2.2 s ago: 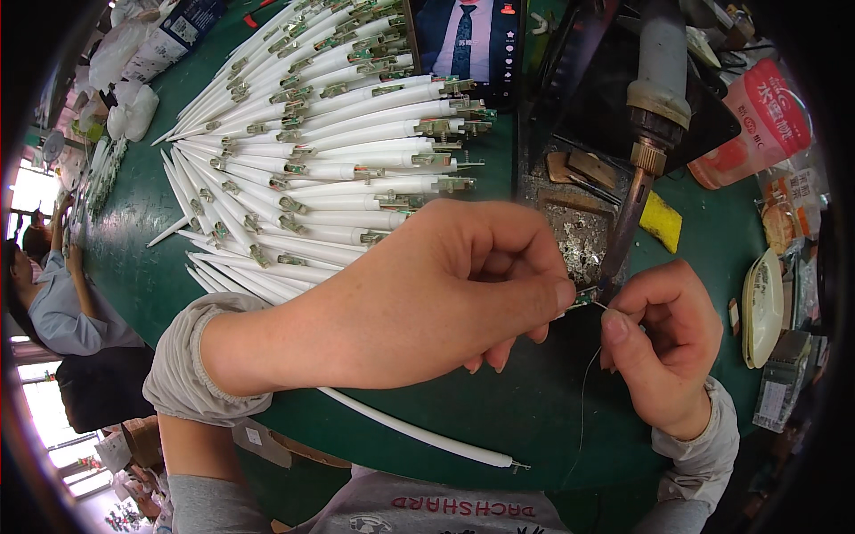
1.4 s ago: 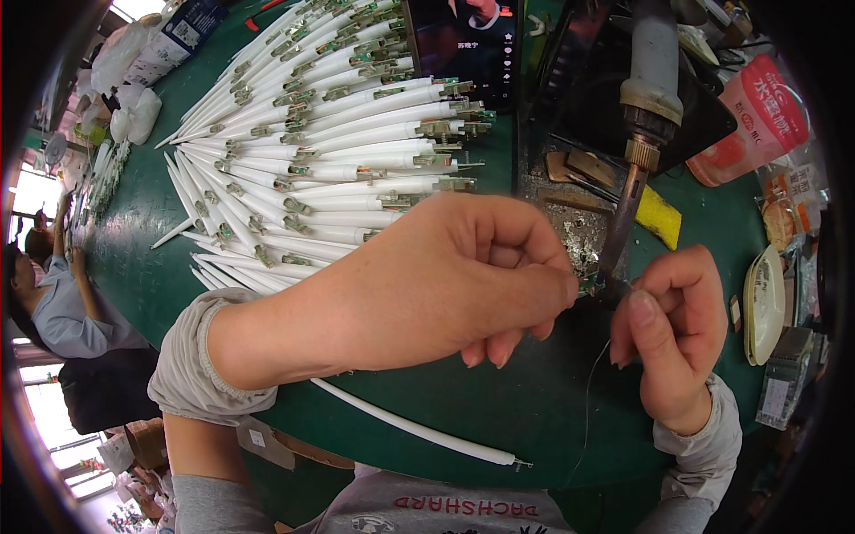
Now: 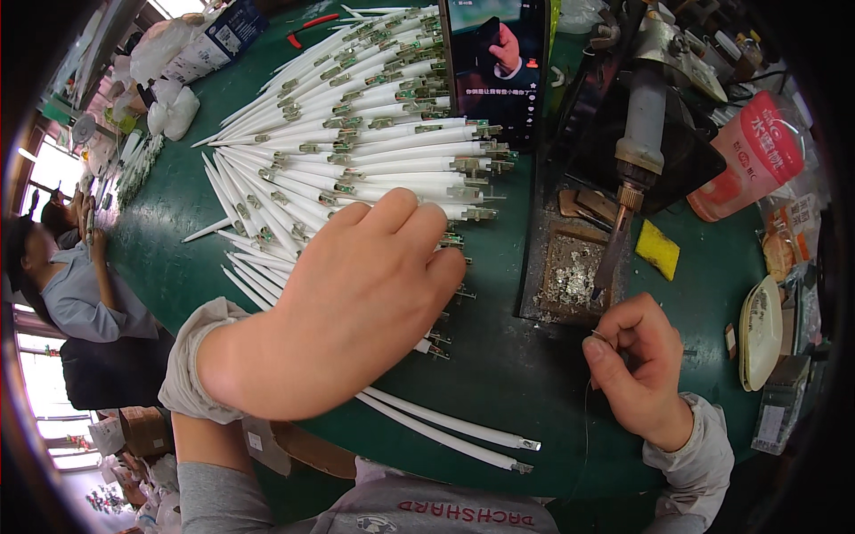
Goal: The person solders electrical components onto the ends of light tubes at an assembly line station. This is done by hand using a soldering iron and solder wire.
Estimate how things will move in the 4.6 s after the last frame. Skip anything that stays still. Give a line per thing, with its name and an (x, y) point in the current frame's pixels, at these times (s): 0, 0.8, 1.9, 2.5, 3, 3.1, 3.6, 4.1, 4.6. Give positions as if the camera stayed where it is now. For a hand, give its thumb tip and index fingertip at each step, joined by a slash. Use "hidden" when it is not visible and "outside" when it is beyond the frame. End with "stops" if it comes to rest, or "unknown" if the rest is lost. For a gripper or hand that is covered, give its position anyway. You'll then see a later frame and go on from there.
white light tube with circuit board: hidden (512, 317) (521, 306) (574, 298) (519, 316) (521, 325) (475, 357) (430, 384) (430, 384)
thin solder wire: (586, 407) (589, 400) (580, 392) (583, 390) (587, 392) (588, 390) (587, 398) (583, 404) (563, 409)
left hand: (421, 299)/(431, 274) (540, 335)/(537, 324) (557, 318)/(556, 313) (546, 318)/(548, 310) (549, 332)/(549, 321) (542, 353)/(545, 336) (494, 400)/(507, 376) (449, 273)/(452, 255) (524, 364)/(545, 333)
right hand: (587, 343)/(601, 337) (593, 350)/(614, 348) (595, 336)/(618, 331) (611, 321)/(622, 318) (612, 320)/(620, 318) (612, 321)/(620, 319) (606, 326)/(616, 325) (592, 346)/(610, 334) (571, 366)/(582, 346)

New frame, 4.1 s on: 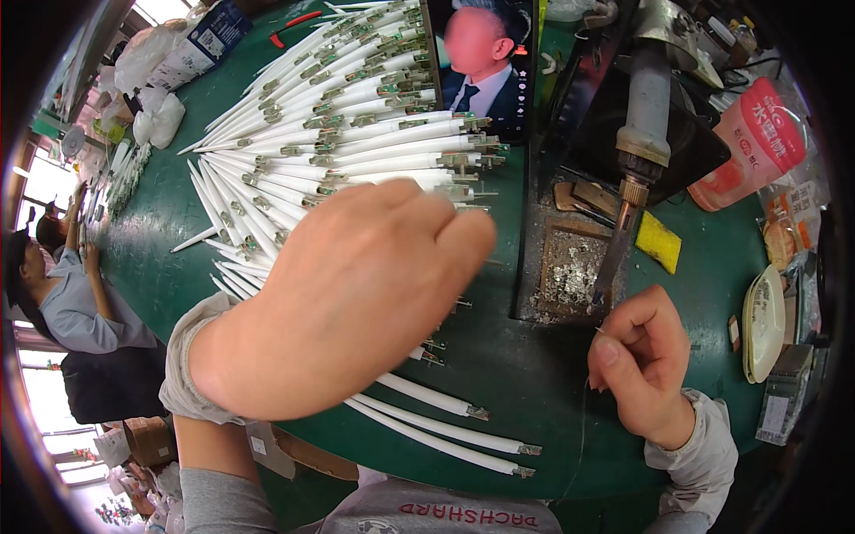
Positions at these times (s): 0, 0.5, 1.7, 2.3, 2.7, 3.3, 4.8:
white light tube with circuit board: hidden (528, 353) (509, 334) (512, 317) (506, 326) (519, 343) (572, 302)
thin solder wire: (584, 407) (563, 413) (578, 404) (575, 400) (580, 397) (578, 413) (573, 399)
left hand: (438, 276)/(441, 258) (520, 369)/(541, 337) (543, 350)/(544, 334) (555, 327)/(552, 321) (544, 339)/(542, 330) (543, 360)/(545, 341) (546, 318)/(545, 312)
right hand: (592, 347)/(610, 333) (570, 368)/(582, 347) (595, 349)/(606, 346) (595, 334)/(605, 332) (592, 339)/(611, 315) (578, 355)/(587, 345) (605, 325)/(615, 312)

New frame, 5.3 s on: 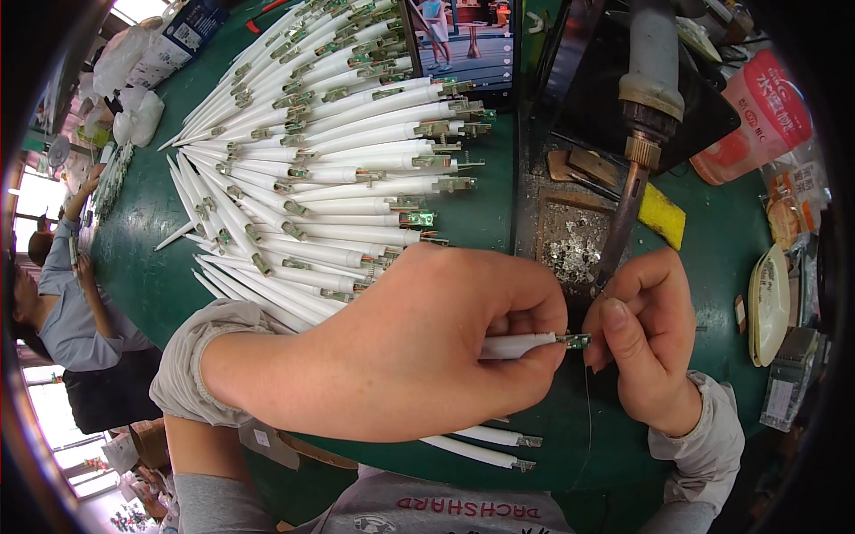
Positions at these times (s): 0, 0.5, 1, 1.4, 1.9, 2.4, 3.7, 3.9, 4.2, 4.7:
white light tube with circuit board: (505, 347) (361, 369) (435, 376) stops
white light tube with circuit board: hidden hidden hidden (530, 336) (507, 343) (500, 312) (516, 306) (519, 308) (519, 296) (511, 293)
thin solder wire: (588, 395) (585, 399) (585, 397) (573, 410) (567, 414) (581, 394) (575, 389) (574, 391) (572, 386) (566, 386)
left hand: (531, 364)/(537, 340) (521, 415)/(526, 396) (376, 230)/(380, 211) (516, 350)/(541, 319) (532, 360)/(532, 342) (535, 326)/(535, 315) (550, 312)/(550, 302) (547, 312)/(546, 300) (547, 304)/(545, 292) (546, 302)/(545, 287)
right hand: (611, 306)/(618, 295) (599, 311)/(608, 301) (594, 315)/(604, 306) (579, 360)/(594, 324) (593, 346)/(599, 319) (596, 332)/(614, 326) (606, 319)/(622, 304) (610, 324)/(625, 308) (610, 320)/(621, 303) (614, 316)/(623, 299)

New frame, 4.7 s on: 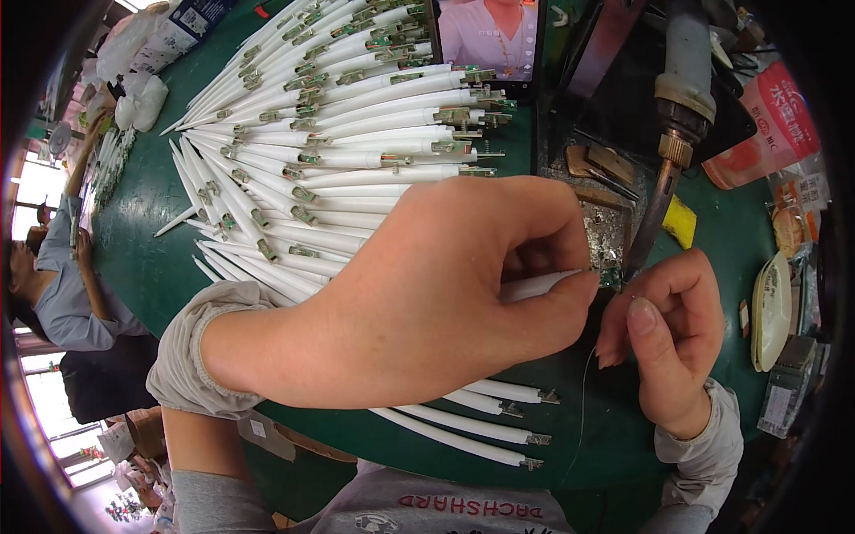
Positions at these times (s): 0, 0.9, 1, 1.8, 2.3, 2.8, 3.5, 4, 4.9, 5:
white light tube with circuit board: (438, 435) (438, 435) (438, 435) (438, 435) (438, 435) (438, 435) (438, 435) (438, 435) (522, 482) (528, 502)
white light tube with circuit board: (449, 421) (449, 421) (449, 421) (449, 421) (449, 421) (449, 421) (449, 421) (449, 421) (550, 463) (564, 476)
white light tube with circuit board: (532, 287) (572, 308) (578, 316) (572, 311) (572, 295) (568, 309) (543, 359) (548, 394) (543, 427) hidden
thin solder wire: (583, 384) (584, 398) (586, 394) (590, 396) (584, 392) (592, 398) (598, 400) (628, 393) (642, 385) (660, 365)
left hand: (567, 298)/(566, 283) (569, 316)/(576, 293) (566, 327)/(578, 305) (564, 325)/(572, 303) (573, 300)/(582, 284) (569, 318)/(573, 300) (548, 369)/(561, 350) (499, 410)/(521, 389) (463, 448)/(509, 416) (474, 462)/(529, 419)
right hand: (632, 315)/(641, 298) (633, 324)/(641, 304) (635, 324)/(642, 308) (633, 327)/(635, 324) (622, 313)/(630, 308) (629, 323)/(632, 325) (616, 339)/(620, 319) (643, 310)/(639, 305) (655, 286)/(652, 277) (679, 259)/(678, 238)

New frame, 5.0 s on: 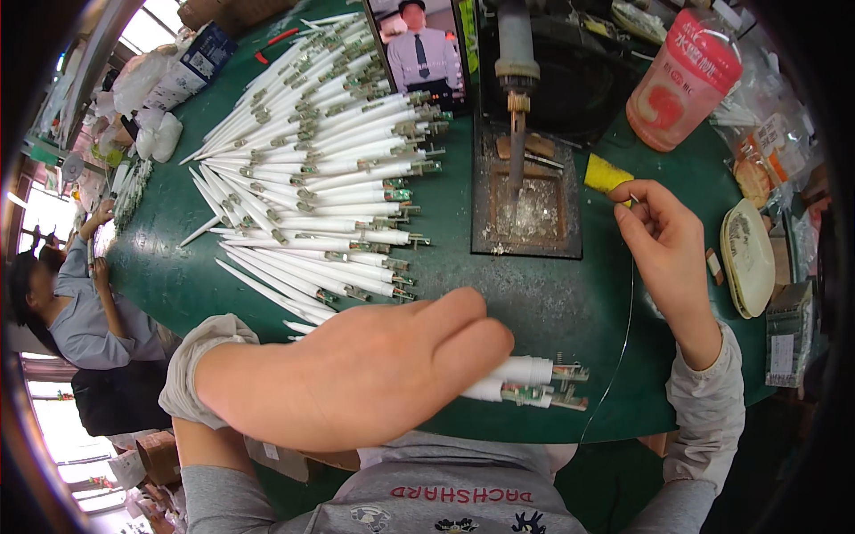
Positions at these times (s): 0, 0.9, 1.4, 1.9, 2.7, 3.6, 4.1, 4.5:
white light tube with circuit board: hidden hidden hidden hidden (286, 239) (482, 301) (489, 305) (492, 298)
thin solder wire: (629, 314) (660, 299) (649, 336) (623, 402) (612, 319) (563, 349) (562, 360) (570, 358)
yellow sponge: (608, 175) (614, 176) (628, 183) (552, 262) (543, 210) (613, 216) stops
left hand: (449, 389)/(491, 343) (312, 463)/(323, 438) (252, 374)/(261, 353) (217, 223)/(217, 209) (274, 246)/(288, 222) (504, 317)/(508, 298) (507, 319)/(508, 302) (511, 312)/(508, 297)
right hand: (625, 214)/(622, 198) (627, 201)/(631, 175) (641, 197)/(646, 188) (586, 281)/(591, 255) (565, 232)/(577, 232) (550, 307)/(548, 283) (540, 316)/(546, 291) (554, 312)/(547, 286)

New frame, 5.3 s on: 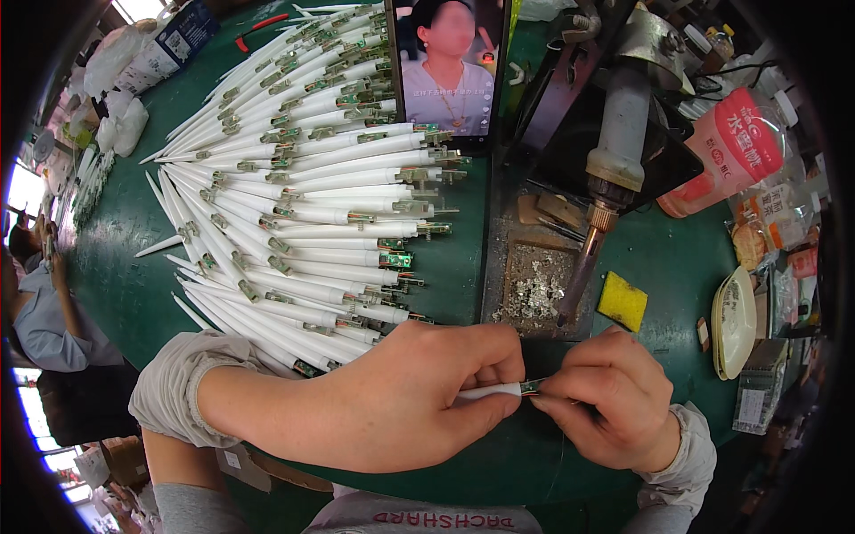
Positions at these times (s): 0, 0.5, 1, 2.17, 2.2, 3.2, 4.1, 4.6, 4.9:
white light tube with circuit board: (489, 391) (489, 389) (526, 390) (529, 357) (532, 355) (534, 339) (541, 334) (336, 396) (344, 396)
thin solder wire: (561, 454) hidden hidden (557, 436) (558, 437) (549, 412) (542, 408) (582, 423) (580, 434)
left hand: (510, 405)/(505, 388) (511, 404)/(505, 391) (509, 406)/(510, 398) (523, 378)/(520, 366) (526, 377)/(524, 366) (529, 360)/(527, 345) (521, 350)/(517, 348) (490, 455)/(496, 445) (455, 458)/(480, 429)
right hand: (544, 395)/(554, 383) (550, 410)/(543, 398) (548, 410)/(543, 399) (578, 366)/(590, 360) (577, 366)/(588, 359) (570, 350)/(581, 337) (574, 339)/(582, 328) (562, 348)/(571, 342) (555, 357)/(563, 353)

